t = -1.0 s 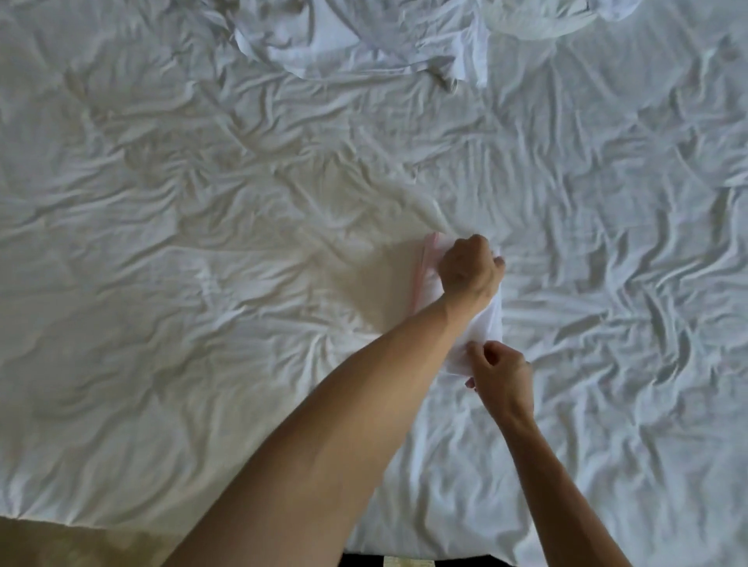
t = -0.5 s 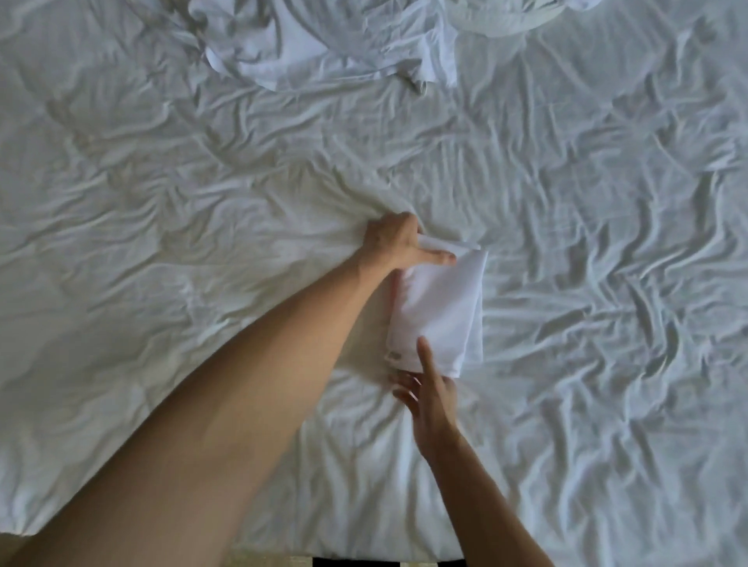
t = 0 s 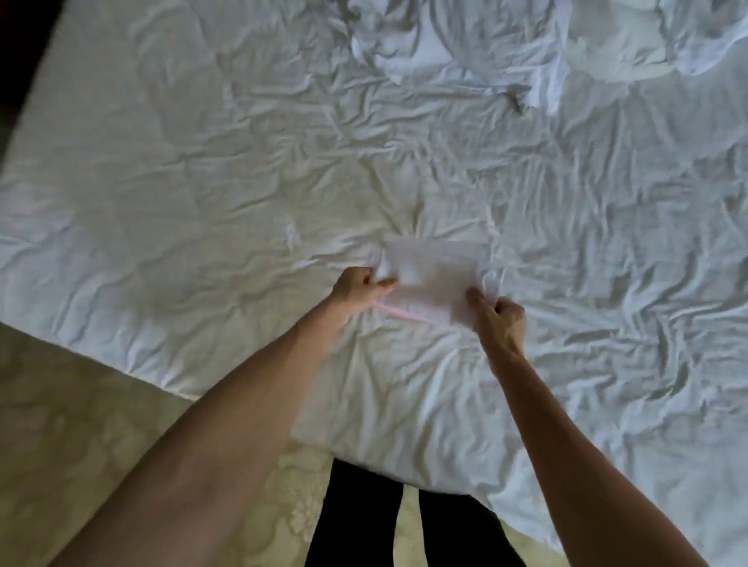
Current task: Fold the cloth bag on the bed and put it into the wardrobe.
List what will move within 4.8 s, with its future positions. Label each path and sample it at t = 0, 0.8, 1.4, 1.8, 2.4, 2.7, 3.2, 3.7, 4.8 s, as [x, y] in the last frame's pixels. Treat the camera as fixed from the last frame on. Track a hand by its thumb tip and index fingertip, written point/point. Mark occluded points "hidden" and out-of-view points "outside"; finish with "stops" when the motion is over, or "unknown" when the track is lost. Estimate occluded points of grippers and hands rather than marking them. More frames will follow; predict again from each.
white cloth bag with pink zipper: [435, 282] outside outside outside outside outside outside outside hidden
left hand: [400, 284]/[384, 293] outside outside outside outside outside outside outside unknown
right hand: [472, 290]/[470, 312] outside outside outside outside outside outside outside unknown

